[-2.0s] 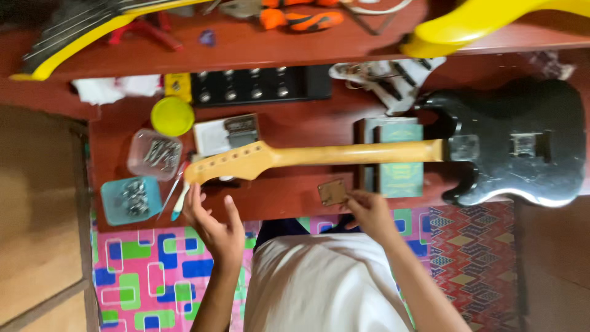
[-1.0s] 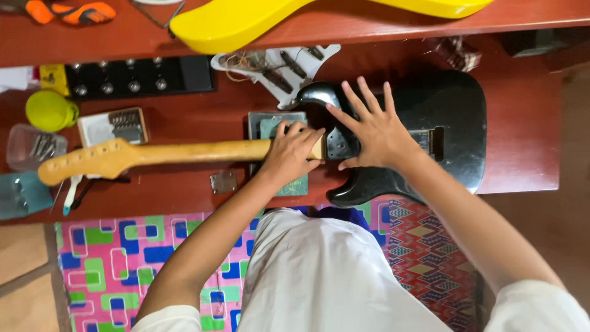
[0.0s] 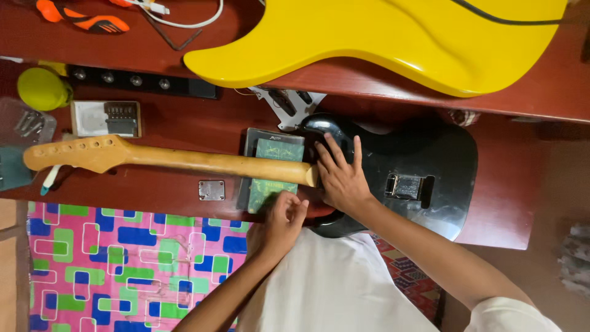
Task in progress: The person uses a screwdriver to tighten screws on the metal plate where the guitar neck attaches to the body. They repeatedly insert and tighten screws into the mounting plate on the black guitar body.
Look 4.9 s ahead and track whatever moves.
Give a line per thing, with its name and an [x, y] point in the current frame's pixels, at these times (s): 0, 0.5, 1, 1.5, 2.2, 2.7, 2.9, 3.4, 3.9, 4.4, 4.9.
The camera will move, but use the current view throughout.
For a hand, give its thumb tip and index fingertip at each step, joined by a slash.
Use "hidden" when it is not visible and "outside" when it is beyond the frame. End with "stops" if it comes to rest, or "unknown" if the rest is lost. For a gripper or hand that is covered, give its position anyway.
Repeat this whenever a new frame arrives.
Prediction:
square metal neck plate: [212, 190] [212, 190] [212, 190] [212, 190] [212, 190] [212, 190] [212, 190] [212, 190] [214, 194] [287, 207] [339, 172]
left hand: [310, 204]/[300, 198] [328, 184]/[321, 171] [329, 181]/[318, 173] [332, 174]/[325, 172] [325, 180]/[313, 182] [283, 222]/[258, 189] [275, 218]/[258, 191] [252, 216]/[242, 192] [209, 204]/[208, 183] [273, 210]/[278, 188] [322, 185]/[329, 160]
right hand: [314, 187]/[321, 158] [320, 172]/[321, 158] [358, 137]/[366, 120] [360, 137]/[364, 125] [350, 150]/[357, 123] [313, 189]/[313, 161] [310, 186]/[315, 163] [309, 191]/[310, 160] [217, 228]/[222, 213] [299, 209]/[305, 194] [349, 173]/[351, 161]

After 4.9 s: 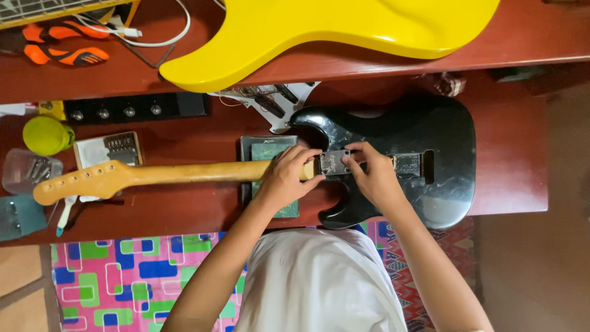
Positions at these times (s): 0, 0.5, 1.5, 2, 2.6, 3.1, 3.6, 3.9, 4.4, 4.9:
clear plastic tub of screws: [31, 172] [31, 172] [31, 172] [31, 172] [31, 172] [31, 172] [31, 172] [31, 172] [48, 170] outside
left hand: [321, 178]/[322, 152] [323, 182]/[324, 157] [323, 184]/[325, 156] [322, 185]/[323, 154] [223, 218]/[222, 199] [6, 233]/[7, 242] outside outside [21, 168]/[26, 166] outside
right hand: [346, 162]/[345, 150] [346, 183]/[347, 156] [347, 180]/[347, 156] [345, 182]/[350, 154] [248, 224]/[250, 197] [42, 259]/[51, 237] [30, 259]/[21, 230] [78, 249]/[77, 230] [88, 209]/[108, 193] [93, 210]/[120, 195]

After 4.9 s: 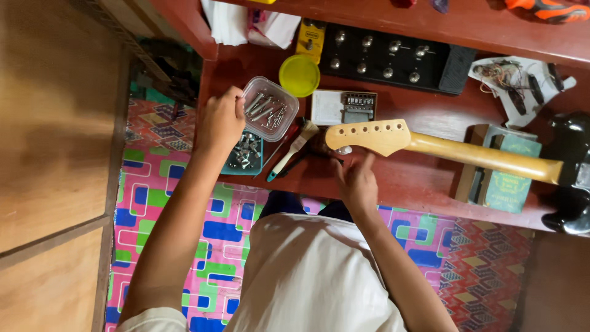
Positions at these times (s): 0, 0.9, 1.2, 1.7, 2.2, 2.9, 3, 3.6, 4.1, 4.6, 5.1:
clear plastic tub of screws: [267, 109] [244, 201] [258, 207] [321, 211] [425, 217] [432, 202] [428, 200] [439, 189] [465, 189] stops
red-handled screwdriver: [284, 142] [274, 149] [273, 143] [351, 184] [429, 224] [422, 205] [423, 204] [534, 199] outside outside outside
long metal screw: hidden hidden hidden hidden hidden hidden hidden [576, 189] outside outside outside
left hand: [242, 102]/[243, 102] [213, 203]/[216, 198] [229, 206]/[230, 203] [295, 212]/[296, 213] [406, 209]/[408, 206] [418, 204]/[420, 201] [413, 201]/[416, 198] [427, 191]/[421, 184] outside outside outside
right hand: [334, 165]/[359, 156] [289, 135]/[282, 133] [282, 122]/[283, 125] [389, 188]/[396, 190] [433, 226]/[438, 226] [427, 203]/[435, 205] [429, 202]/[434, 203] [570, 199]/[584, 189] outside outside outside

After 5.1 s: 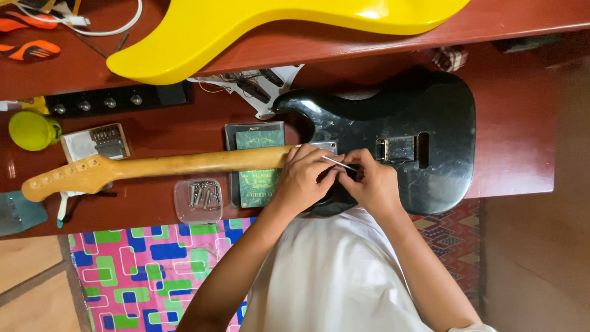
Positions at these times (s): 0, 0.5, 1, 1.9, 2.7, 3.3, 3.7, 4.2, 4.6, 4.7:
red-handled screwdriver: [347, 167] [398, 182] [384, 197] [385, 177] [385, 177] [384, 177] [377, 173] [370, 170] stops
left hand: [337, 168]/[337, 165] [334, 169]/[339, 165] [334, 171]/[339, 167] [334, 166]/[337, 161] [334, 164]/[338, 160] [334, 164]/[337, 161] [335, 165]/[337, 160] [337, 166]/[337, 161] [328, 169]/[329, 150] [320, 171]/[319, 141]
right hand: [343, 173]/[348, 162] [410, 203]/[407, 183] [393, 195]/[382, 183] [380, 157]/[357, 179] [379, 155]/[355, 179] [380, 154]/[356, 179] [372, 151]/[357, 165] [371, 167]/[379, 144] [373, 167]/[382, 146] [379, 169]/[381, 148]

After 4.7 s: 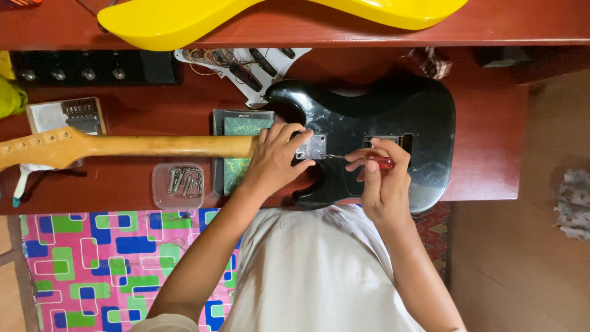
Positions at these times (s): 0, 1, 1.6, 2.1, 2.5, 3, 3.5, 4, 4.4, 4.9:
red-handled screwdriver: [366, 160] [373, 159] [364, 156] [363, 156] [355, 155] [353, 150] [351, 138] [350, 144] [354, 148] [352, 152]
left hand: [311, 165]/[313, 134] [344, 171]/[352, 149] [374, 162]/[382, 150] [373, 162]/[380, 147] [365, 158]/[376, 144] [367, 155]/[374, 138] [364, 149]/[370, 128] [360, 151]/[368, 135] [360, 161]/[367, 140] [359, 160]/[369, 141]
right hand: [372, 162]/[376, 142] [375, 160]/[376, 143] [367, 163]/[361, 139] [357, 159]/[358, 154] [355, 159]/[360, 154] [353, 153]/[356, 147] [344, 143]/[358, 138] [349, 148]/[359, 141] [346, 150]/[359, 146] [347, 156]/[350, 152]

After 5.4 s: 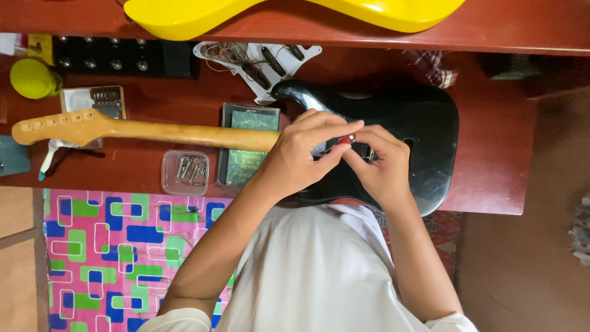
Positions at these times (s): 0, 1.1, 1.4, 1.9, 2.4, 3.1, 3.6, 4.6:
red-handled screwdriver: [344, 140] [340, 137] [337, 145] [338, 151] [339, 143] [340, 144] [345, 133] [341, 146]
left hand: [352, 147]/[362, 130] [345, 147]/[353, 129] [349, 155]/[354, 136] [345, 154]/[350, 142] [342, 145]/[348, 133] [346, 151]/[354, 136] [344, 143]/[352, 114] [339, 155]/[343, 142]
right hand: [340, 144]/[346, 145] [337, 152]/[346, 140] [334, 148]/[347, 147] [329, 149]/[346, 149] [330, 149]/[346, 147] [334, 147]/[346, 147] [339, 148]/[355, 128] [342, 152]/[354, 146]

